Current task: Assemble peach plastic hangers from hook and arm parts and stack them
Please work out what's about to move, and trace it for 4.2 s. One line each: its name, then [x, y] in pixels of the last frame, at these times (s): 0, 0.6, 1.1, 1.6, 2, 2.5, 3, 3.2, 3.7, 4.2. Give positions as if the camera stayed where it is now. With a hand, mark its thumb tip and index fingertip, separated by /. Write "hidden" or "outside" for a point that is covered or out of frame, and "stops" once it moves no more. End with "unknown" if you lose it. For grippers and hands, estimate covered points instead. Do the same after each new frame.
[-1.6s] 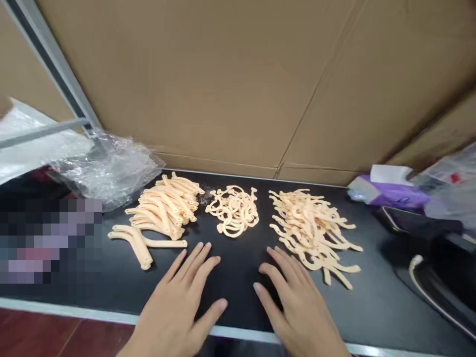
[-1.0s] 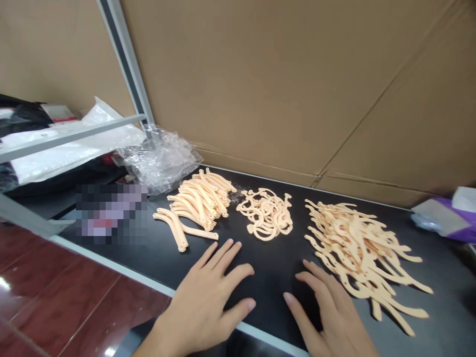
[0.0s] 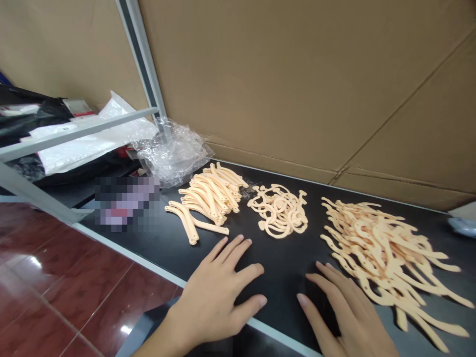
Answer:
peach plastic hanger hook: hidden hidden hidden hidden hidden hidden hidden hidden [292, 217] [246, 159]
left hand: [262, 299]/[261, 274] [258, 293]/[262, 268] [258, 294]/[263, 263] [259, 295]/[262, 273] [247, 291]/[257, 273] [270, 192]/[272, 194] [276, 221]/[286, 218] [275, 221]/[280, 218] [288, 230]/[287, 228] [254, 182]/[252, 184]
right hand: [303, 300]/[303, 278] [305, 296]/[309, 269] [304, 297]/[306, 278] [303, 298]/[305, 276] [304, 295]/[303, 278] [272, 226]/[271, 225] [302, 212]/[294, 209] [326, 200]/[318, 202] [311, 210]/[301, 215] [210, 264]/[203, 249]

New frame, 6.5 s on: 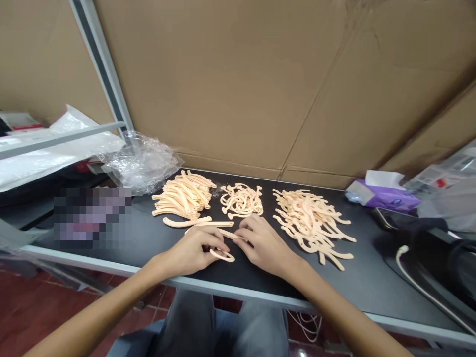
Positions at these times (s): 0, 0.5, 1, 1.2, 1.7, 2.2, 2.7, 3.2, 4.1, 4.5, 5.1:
peach plastic hanger hook: [221, 256] [229, 231] [223, 229] [226, 227] [226, 222] [224, 228] [226, 218] [226, 217] [228, 226] [229, 229] [231, 233]
peach curved hanger arm: [229, 235] [244, 232] [241, 224] [243, 226] [243, 237] [250, 241] [248, 238] [249, 239] [246, 241] [248, 244] [249, 244]
left hand: [229, 255]/[230, 256] [237, 244]/[230, 249] [231, 241]/[232, 244] [231, 241]/[229, 244] [232, 236]/[233, 240] [233, 236]/[236, 235] [234, 232]/[233, 238] [234, 235]/[235, 244] [231, 235]/[235, 243] [227, 240]/[233, 249] [223, 240]/[236, 248]
right hand: [238, 239]/[238, 242] [237, 233]/[234, 235] [246, 226]/[243, 231] [245, 228]/[239, 232] [246, 240]/[245, 248] [243, 238]/[254, 253] [246, 234]/[252, 250] [248, 238]/[253, 253] [249, 243]/[257, 253] stops

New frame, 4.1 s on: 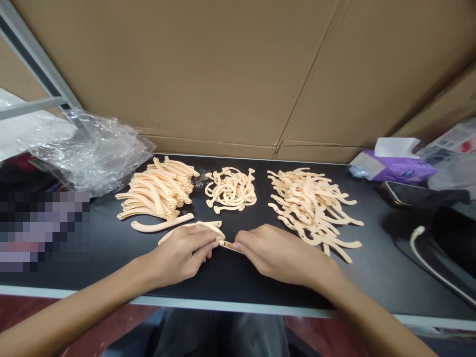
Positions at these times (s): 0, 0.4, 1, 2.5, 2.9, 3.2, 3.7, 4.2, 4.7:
peach plastic hanger hook: [211, 228] [212, 233] [216, 237] [208, 184] [209, 176] [233, 189] [144, 140] [200, 188] [233, 211]
peach curved hanger arm: [234, 248] [235, 252] [236, 252] [245, 231] [230, 228] [219, 233] [163, 213] hidden hidden
peach curved hanger arm: [190, 225] [190, 225] [190, 225] [190, 225] [190, 225] [190, 225] [190, 225] [219, 231] hidden
left hand: [214, 241]/[221, 249] [210, 248]/[219, 258] [206, 247]/[223, 255] [216, 220]/[219, 229] [212, 215]/[220, 220] [208, 228]/[224, 230] [163, 199]/[173, 190] [209, 224]/[205, 222] [220, 236]/[226, 235]
right hand: [238, 246]/[249, 256] [239, 251]/[250, 259] [239, 249]/[247, 257] [237, 237]/[234, 237] [235, 233]/[232, 241] [226, 239]/[215, 235] [226, 230]/[215, 217] [223, 239]/[223, 236] [228, 232]/[227, 237]

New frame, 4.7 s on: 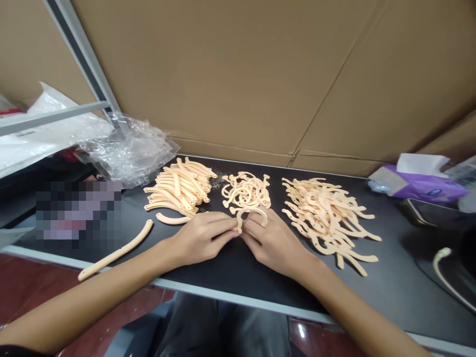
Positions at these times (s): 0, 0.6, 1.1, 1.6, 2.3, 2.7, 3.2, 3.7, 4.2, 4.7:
peach plastic hanger hook: [250, 210] [255, 230] [148, 265] [154, 250] [179, 263] [232, 254] [239, 211] [238, 214] [237, 225] [236, 240]
peach curved hanger arm: hidden hidden [56, 291] [77, 268] [133, 236] [155, 250] [212, 238] [214, 238] hidden hidden
peach curved hanger arm: hidden hidden [234, 237] [234, 237] [234, 237] [239, 229] [251, 235] [250, 240] [249, 243] [246, 249]
peach curved hanger arm: [119, 253] [119, 253] [140, 236] [152, 225] [173, 238] [177, 224] stops
left hand: [237, 232]/[242, 232] [238, 246]/[242, 244] [141, 265]/[153, 253] [148, 252]/[157, 240] [168, 250]/[187, 247] [218, 254]/[220, 258] [236, 242]/[232, 246] [239, 238]/[241, 240] [240, 241]/[245, 240] [238, 247]/[247, 247]
right hand: [243, 231]/[241, 235] [244, 233]/[241, 239] [242, 235]/[239, 240] [241, 235]/[239, 239] [242, 235]/[240, 239] [247, 229]/[244, 233] [256, 233]/[260, 249] [259, 239]/[267, 255] [259, 240]/[267, 252] [261, 245]/[264, 253]

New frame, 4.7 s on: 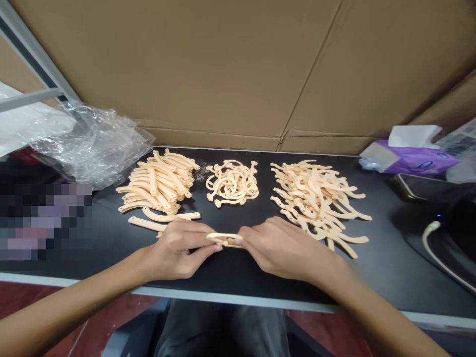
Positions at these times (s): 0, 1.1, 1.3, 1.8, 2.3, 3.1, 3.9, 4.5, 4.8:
peach plastic hanger hook: [223, 236] [233, 239] [230, 228] [229, 207] [223, 213] [225, 206] stops
peach curved hanger arm: hidden hidden hidden hidden [212, 251] [197, 256] stops
peach curved hanger arm: [234, 244] [235, 249] [235, 247] [249, 243] [246, 249] [254, 254] [262, 257] stops
thin peach hanger extension piece: [346, 247] [346, 247] [346, 247] [346, 247] [346, 247] [346, 247] [346, 247] [330, 241] [305, 225]
left hand: [220, 246]/[230, 245] [220, 247]/[233, 252] [223, 245]/[234, 249] [222, 239]/[226, 238] [203, 254]/[206, 248] [175, 263]/[179, 261] [153, 289]/[146, 251] stops
right hand: [247, 239]/[252, 247] [245, 243]/[245, 250] [245, 241]/[248, 248] [238, 253]/[248, 249] [244, 253]/[251, 257] [239, 248]/[256, 245] [287, 296]/[311, 263] [327, 248]/[323, 238] [302, 229]/[301, 229]

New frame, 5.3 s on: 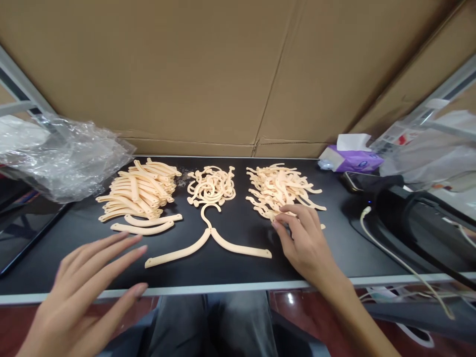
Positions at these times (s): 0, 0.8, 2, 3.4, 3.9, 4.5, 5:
peach plastic hanger hook: [207, 207] [203, 205] [183, 195] [180, 212] [182, 213] [184, 211] [184, 219]
peach curved hanger arm: [180, 254] [172, 249] [166, 235] [169, 224] [173, 221] [171, 224] [170, 230]
peach curved hanger arm: [239, 249] [254, 246] [247, 236] [249, 247] [253, 251] [253, 252] [254, 255]
thin peach hanger extension piece: [290, 222] [297, 227] [292, 227] [270, 251] [266, 256] [264, 258] [266, 261]
left hand: [141, 281]/[150, 251] [250, 248]/[255, 249] [239, 237]/[247, 238] [249, 249]/[248, 253] [251, 250]/[249, 258] [249, 250]/[247, 260] [244, 254]/[244, 265]
right hand: [278, 224]/[274, 221] [284, 227]/[279, 224] [273, 230]/[268, 223] [266, 246]/[273, 260] [266, 250]/[268, 264] [263, 253]/[272, 264] [269, 254]/[272, 269]

